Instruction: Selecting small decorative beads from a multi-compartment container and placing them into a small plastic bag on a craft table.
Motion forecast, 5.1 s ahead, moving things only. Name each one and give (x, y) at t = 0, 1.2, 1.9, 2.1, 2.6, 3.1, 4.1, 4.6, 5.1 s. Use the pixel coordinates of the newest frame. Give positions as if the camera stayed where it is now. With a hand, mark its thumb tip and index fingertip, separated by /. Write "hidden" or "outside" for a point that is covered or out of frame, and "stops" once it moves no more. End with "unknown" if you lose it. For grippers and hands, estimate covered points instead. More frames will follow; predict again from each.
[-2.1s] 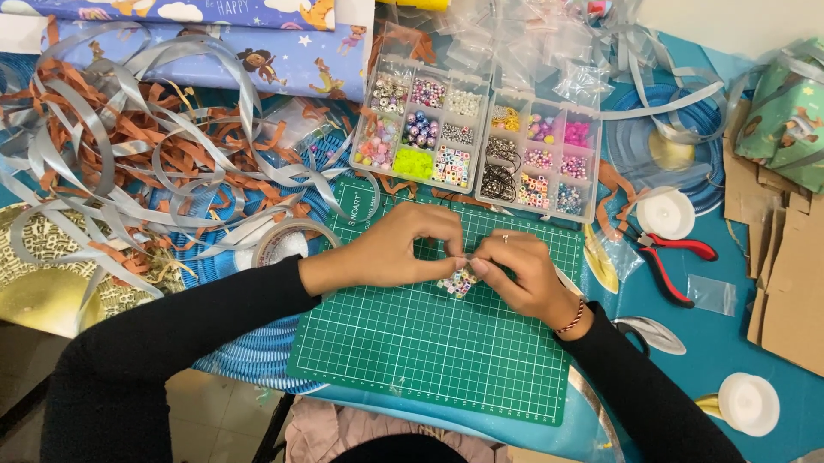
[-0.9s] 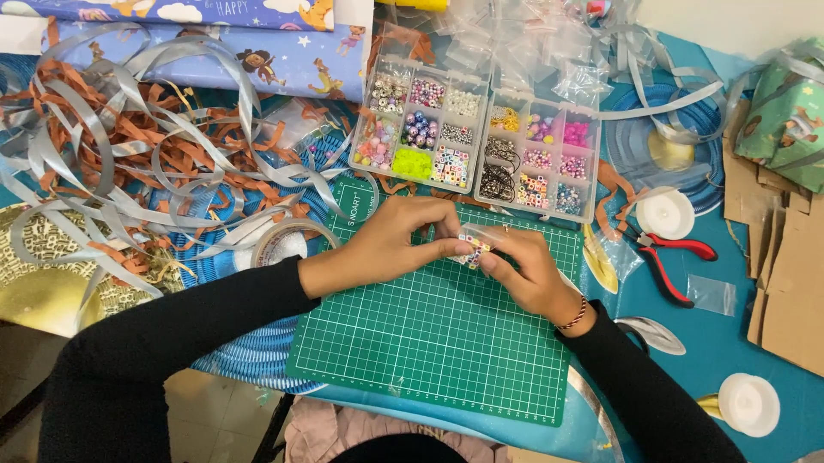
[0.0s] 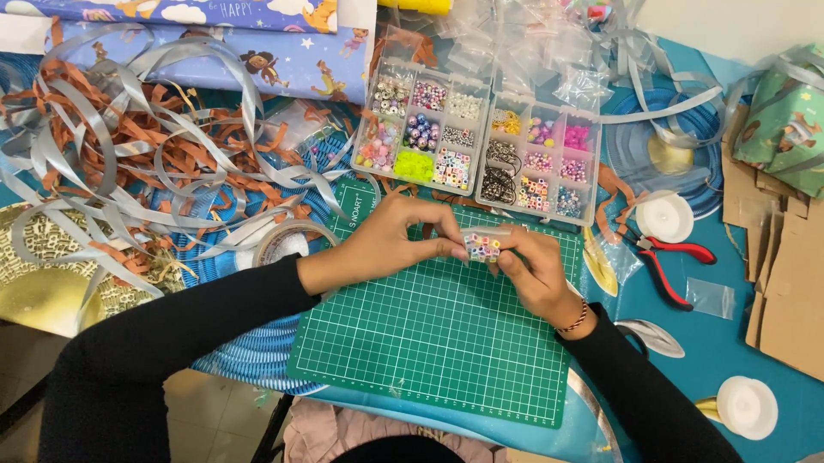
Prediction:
small zip bag of white letter beads: (482, 246) (475, 243) (471, 247) (466, 254) (455, 263) (465, 252) (468, 254) (475, 251) (476, 245)
left hand: (468, 254)/(467, 247) (465, 253)/(464, 247) (456, 251)/(465, 250) (465, 237)/(470, 239) (465, 240)/(456, 245) (470, 267)/(466, 258) (467, 265)/(457, 262) (471, 262)/(467, 254) (470, 258)/(471, 246)
right hand: (501, 252)/(480, 254) (484, 251)/(478, 261) (486, 249)/(477, 261) (486, 243)/(475, 262) (475, 251)/(471, 262) (480, 245)/(472, 248) (490, 247)/(475, 251) (498, 248)/(483, 258) (484, 253)/(483, 260)

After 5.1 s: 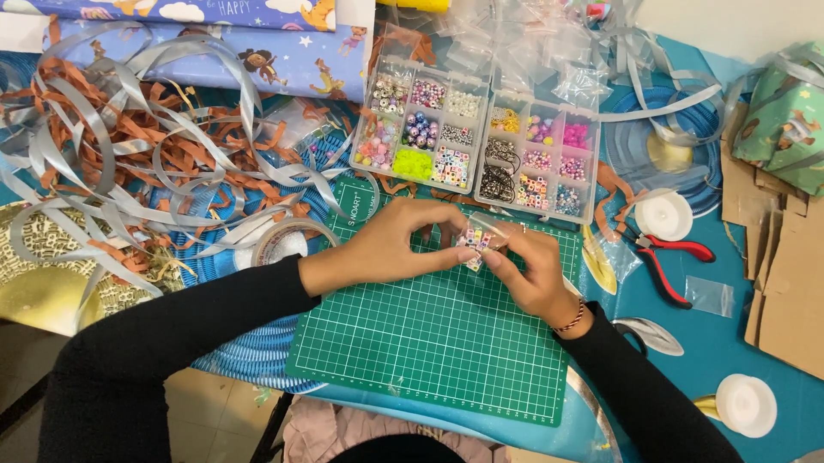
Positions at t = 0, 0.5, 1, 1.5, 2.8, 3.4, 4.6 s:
small zip bag of white letter beads: (475, 243) (472, 251) (473, 247) (473, 250) (471, 258) (464, 259) (469, 245)
left hand: (469, 255)/(470, 244) (469, 269)/(469, 255) (465, 264)/(466, 259) (464, 268)/(460, 263) (463, 260)/(466, 258) (468, 231)/(470, 240) (465, 261)/(460, 256)
right hand: (483, 251)/(482, 258) (476, 256)/(469, 248) (477, 256)/(472, 254) (471, 268)/(469, 249) (484, 248)/(475, 269) (481, 248)/(470, 257) (492, 238)/(486, 244)

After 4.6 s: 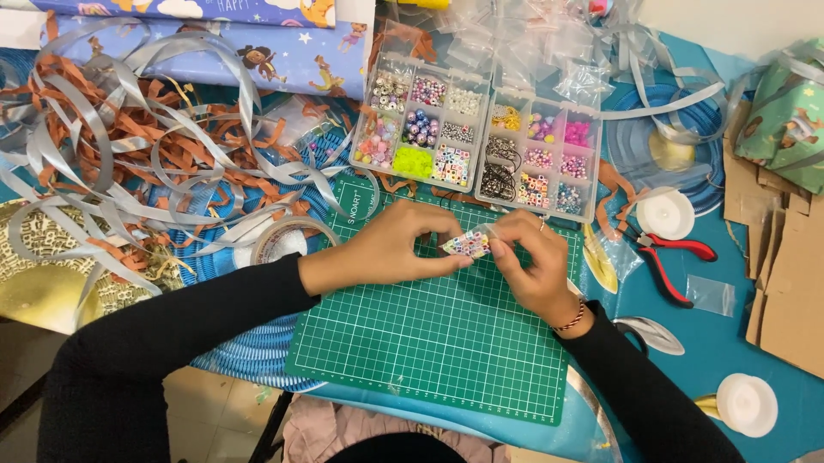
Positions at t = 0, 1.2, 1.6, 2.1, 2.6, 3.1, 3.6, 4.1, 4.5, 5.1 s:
small zip bag of white letter beads: (469, 243) (462, 250) (478, 240) (470, 247) (467, 249) (457, 258) (455, 261) (473, 260) stops
left hand: (465, 260)/(460, 254) (469, 238)/(468, 241) (464, 236)/(471, 233) (459, 239)/(460, 241) (458, 236)/(461, 240) (466, 235)/(469, 242) (469, 240)/(451, 249) (467, 242)/(470, 251) (464, 248)/(469, 249) (466, 252)/(465, 250)
right hand: (492, 237)/(486, 243) (476, 249)/(478, 253) (499, 231)/(495, 240) (484, 239)/(483, 244) (482, 240)/(480, 246) (473, 248)/(474, 253) (477, 249)/(471, 258) (494, 242)/(481, 250) (485, 244)/(476, 253) (479, 243)/(473, 252)

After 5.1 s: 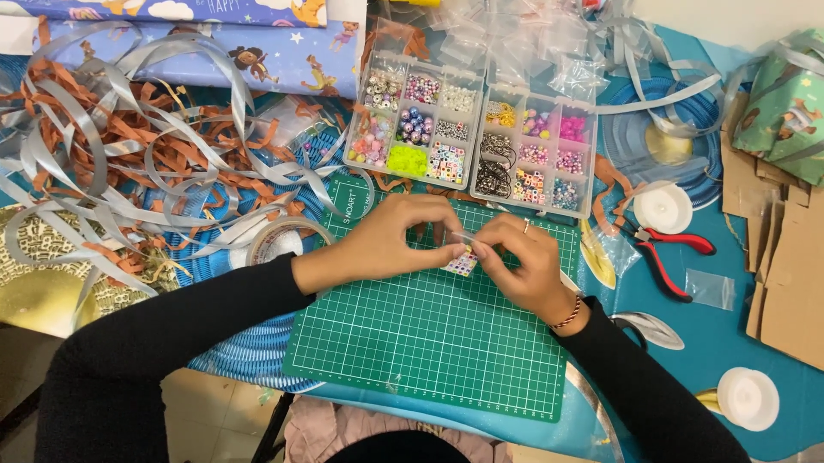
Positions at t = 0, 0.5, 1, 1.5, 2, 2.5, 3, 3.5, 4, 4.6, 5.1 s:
small zip bag of white letter beads: (461, 258) (447, 258) (457, 253) (454, 246) (460, 256) (463, 246) (466, 265) (463, 261) (466, 238) (455, 279) (452, 289)
left hand: (460, 250)/(459, 248) (441, 249)/(451, 245) (454, 241)/(456, 241) (455, 235)/(447, 242) (459, 234)/(460, 245) (463, 260)/(470, 243) (464, 292)/(482, 256) (466, 285)/(478, 248) (456, 237)/(475, 236) (461, 255)/(463, 253) (454, 261)/(455, 261)
right hand: (474, 240)/(468, 250) (460, 242)/(457, 250) (470, 237)/(468, 243) (476, 239)/(469, 240) (475, 238)/(469, 241) (485, 231)/(478, 233) (484, 256)/(471, 252) (476, 249)/(478, 239) (495, 219)/(499, 218) (479, 261)/(475, 267) (469, 266)/(477, 271)

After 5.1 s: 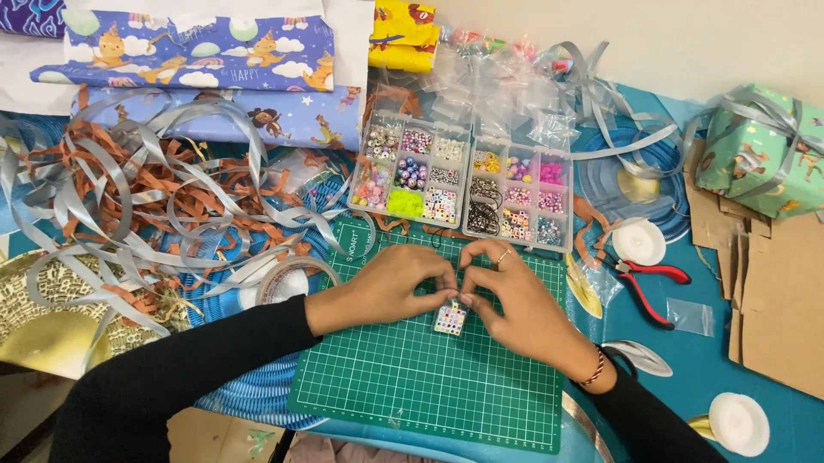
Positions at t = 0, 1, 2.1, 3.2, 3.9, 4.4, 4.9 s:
small clear zip bag: (599, 280) (586, 282) (460, 303) (453, 317) (446, 315) (453, 318) (453, 305)
left hand: (451, 294)/(452, 294) (450, 284)/(463, 283) (460, 332)/(474, 289) (455, 340)/(484, 303) (454, 337)/(471, 318) (454, 333)/(467, 316) (457, 326)/(471, 296)
right hand: (465, 298)/(472, 303) (605, 275)/(601, 286) (494, 298)/(487, 280) (474, 330)/(446, 319) (495, 324)/(437, 313) (476, 336)/(439, 312) (488, 316)/(465, 301)

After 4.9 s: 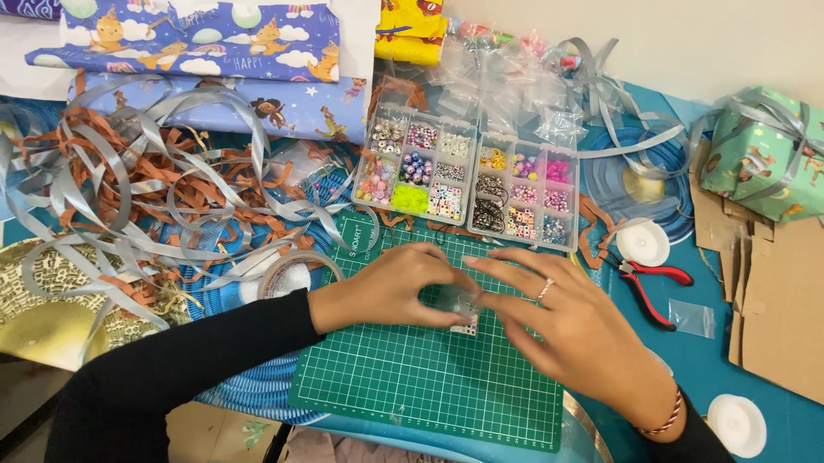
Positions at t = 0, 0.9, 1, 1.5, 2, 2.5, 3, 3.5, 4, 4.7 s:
small clear zip bag: (460, 304) (452, 299) (453, 300) (452, 297) (458, 285) (329, 159) (343, 176) stops
pinch of pastel beads: hidden hidden hidden (357, 194) (382, 181) (371, 177) (358, 172) (351, 162) (361, 163) (366, 171)
left hand: (463, 325)/(478, 294) (462, 321)/(472, 293) (461, 321)/(471, 294) (463, 323)/(470, 295) (466, 306)/(474, 281) (355, 172)/(344, 133) (351, 187)/(345, 156) (362, 197)/(353, 161) (360, 192)/(351, 156) (355, 190)/(349, 157)
right hand: (497, 315)/(474, 300) (369, 152)/(369, 149) (358, 150)/(356, 149) (347, 207)/(338, 200) (374, 194)/(367, 193) (370, 195)/(367, 189) (366, 171)/(358, 159) (349, 160)/(343, 146) (367, 150)/(353, 141) (367, 165)/(362, 158)

